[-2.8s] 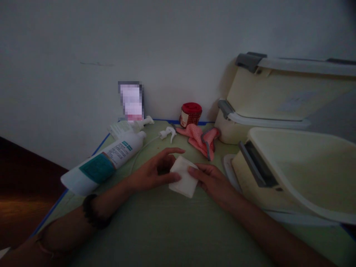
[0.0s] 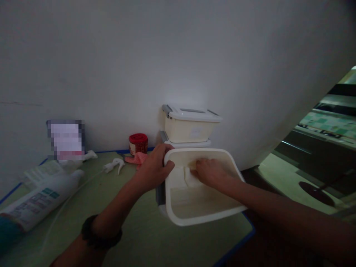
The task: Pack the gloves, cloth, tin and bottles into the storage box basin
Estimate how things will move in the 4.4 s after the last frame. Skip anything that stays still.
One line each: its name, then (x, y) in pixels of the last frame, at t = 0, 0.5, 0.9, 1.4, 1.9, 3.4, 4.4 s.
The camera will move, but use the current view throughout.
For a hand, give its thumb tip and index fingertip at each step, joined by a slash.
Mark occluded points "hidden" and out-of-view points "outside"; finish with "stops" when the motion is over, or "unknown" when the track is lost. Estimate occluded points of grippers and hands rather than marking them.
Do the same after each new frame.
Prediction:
folded white cloth: (192, 177) (190, 176) (189, 179) (189, 179) (188, 179) hidden (195, 186)
cream storage box basin: (202, 187) (204, 187) (204, 187) (204, 187) (202, 185) (212, 180) (211, 184)
left hand: (171, 161)/(174, 151) (171, 162)/(175, 151) (171, 162)/(174, 151) (170, 162)/(174, 152) (170, 161)/(173, 152) (131, 169)/(133, 165) (61, 199)/(75, 178)
right hand: (193, 170)/(197, 170) (192, 179)/(194, 181) (191, 187)/(192, 183) (190, 179)/(193, 183) (191, 184)/(192, 183) (166, 179)/(160, 181) (120, 209)/(112, 208)

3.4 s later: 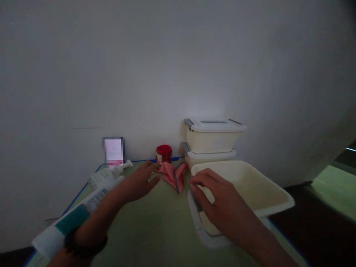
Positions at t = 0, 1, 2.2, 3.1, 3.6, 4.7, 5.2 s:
red roll with printed label: (164, 154) (164, 154) (164, 154) (164, 154) (165, 154) (133, 174) (135, 148)
left hand: (162, 177)/(163, 174) (112, 197)/(120, 182) (114, 199)/(121, 182) (141, 176)/(142, 170) (166, 160)/(164, 150) (132, 164)/(135, 152) (120, 167)/(124, 133)
right hand: (195, 188)/(189, 189) (153, 212)/(147, 211) (152, 215)/(145, 213) (161, 203)/(158, 198) (159, 203)/(157, 197) (128, 196)/(147, 154) (133, 147)/(156, 131)

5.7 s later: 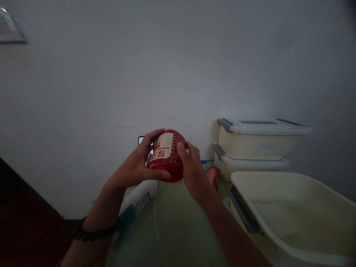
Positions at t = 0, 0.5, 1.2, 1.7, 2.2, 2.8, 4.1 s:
red roll with printed label: (166, 155) (171, 164) (180, 164) (180, 166) (173, 153) (174, 156) (168, 154)
left hand: (171, 174)/(166, 132) (171, 144)/(167, 138) (184, 180)/(173, 140) (184, 165)/(177, 146) (170, 143)/(175, 142) (175, 162)/(178, 145) (166, 158)/(162, 132)
right hand: (180, 145)/(180, 139) (189, 147)/(182, 141) (194, 149)/(187, 149) (195, 148)/(186, 147) (179, 150)/(175, 145) (183, 146)/(178, 143) (175, 155)/(173, 140)

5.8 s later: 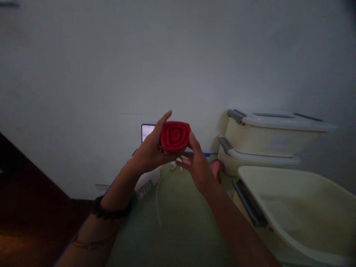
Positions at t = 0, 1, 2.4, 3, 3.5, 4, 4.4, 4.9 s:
red roll with printed label: (175, 137) (183, 147) (181, 146) (183, 141) (187, 137) (188, 135) (184, 135) (189, 135)
left hand: (182, 157)/(173, 114) (181, 164)/(188, 132) (180, 156)/(172, 124) (182, 147)/(172, 121) (192, 155)/(175, 115) (188, 163)/(176, 113) (180, 158)/(174, 114) (187, 154)/(186, 117)

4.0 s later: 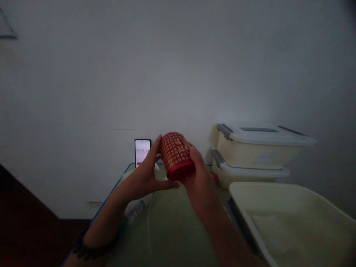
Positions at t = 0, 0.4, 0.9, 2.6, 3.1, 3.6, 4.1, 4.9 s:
cream storage box basin: (293, 228) (293, 228) (293, 228) (293, 228) (309, 242) (218, 216) (207, 218) (210, 219)
red roll with printed label: (177, 156) (176, 157) (179, 157) (266, 164) (293, 175) (247, 187) (236, 192) (208, 190)
left hand: (177, 185)/(164, 135) (168, 181)/(162, 136) (174, 179)/(172, 142) (230, 183)/(219, 177) (242, 197)/(238, 186) (177, 179)/(186, 156) (173, 179)/(179, 176) (174, 180)/(181, 176)
right hand: (194, 149)/(187, 142) (195, 151)/(186, 142) (193, 147)/(176, 148) (286, 164)/(282, 135) (331, 175)/(315, 144) (258, 187)/(252, 160) (230, 193)/(236, 167) (211, 209)/(199, 178)

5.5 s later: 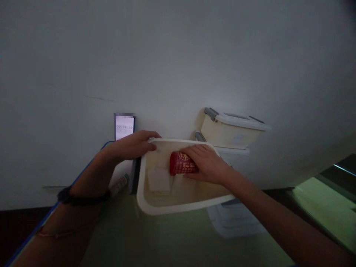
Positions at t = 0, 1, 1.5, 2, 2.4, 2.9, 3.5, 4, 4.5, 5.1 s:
cream storage box basin: (184, 178) (176, 178) (176, 176) (172, 179) (172, 178) (173, 180) (190, 179) stops
red roll with printed label: (184, 163) (175, 169) (184, 171) stops
white box lid with grey handle: (236, 215) (236, 215) (236, 215) (236, 215) (235, 206) (250, 202) (250, 169) (192, 140) (183, 126) (192, 131)
left hand: (160, 148)/(165, 148) (147, 156)/(156, 152) (153, 151)/(154, 151) (161, 149)/(158, 148) (161, 149)/(157, 148) (164, 149)/(161, 150) (176, 133)/(175, 137) (160, 129)/(162, 118) (146, 125)/(151, 122) (152, 126)/(156, 119)
right hand: (186, 175)/(180, 154) (177, 175)/(169, 159) (187, 162)/(185, 160) (223, 163)/(217, 163) (233, 208)/(223, 198) (248, 199)/(237, 194) (250, 171)/(241, 161) (202, 143)/(195, 134) (239, 116)/(213, 110) (237, 114)/(225, 114)

